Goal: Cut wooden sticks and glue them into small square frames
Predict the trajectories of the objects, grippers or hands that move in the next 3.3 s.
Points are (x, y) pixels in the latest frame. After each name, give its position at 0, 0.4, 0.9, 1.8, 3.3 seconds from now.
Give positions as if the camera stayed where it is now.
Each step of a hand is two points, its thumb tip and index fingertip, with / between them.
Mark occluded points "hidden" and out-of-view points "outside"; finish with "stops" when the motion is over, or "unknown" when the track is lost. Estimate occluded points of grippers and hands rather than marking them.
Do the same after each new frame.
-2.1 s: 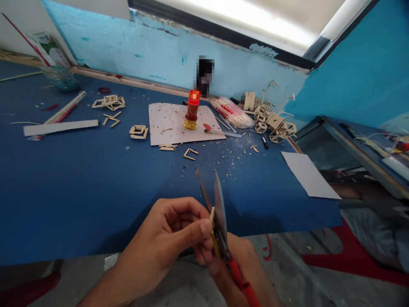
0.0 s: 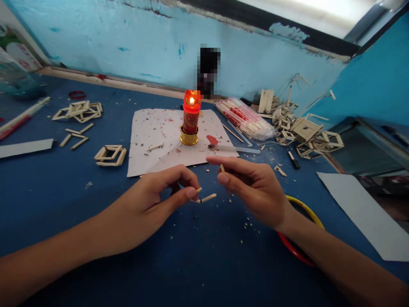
short wooden stick: (222, 169) (211, 180) (212, 183) (205, 182) (203, 180)
left hand: (200, 187)/(198, 197) (209, 190)/(208, 191) (214, 194)/(208, 189) (207, 187)/(203, 189) (210, 190)/(198, 185)
right hand: (212, 179)/(204, 161) (209, 182)/(212, 185) (202, 187)/(207, 186) (202, 195)/(205, 172) (204, 188)/(213, 185)

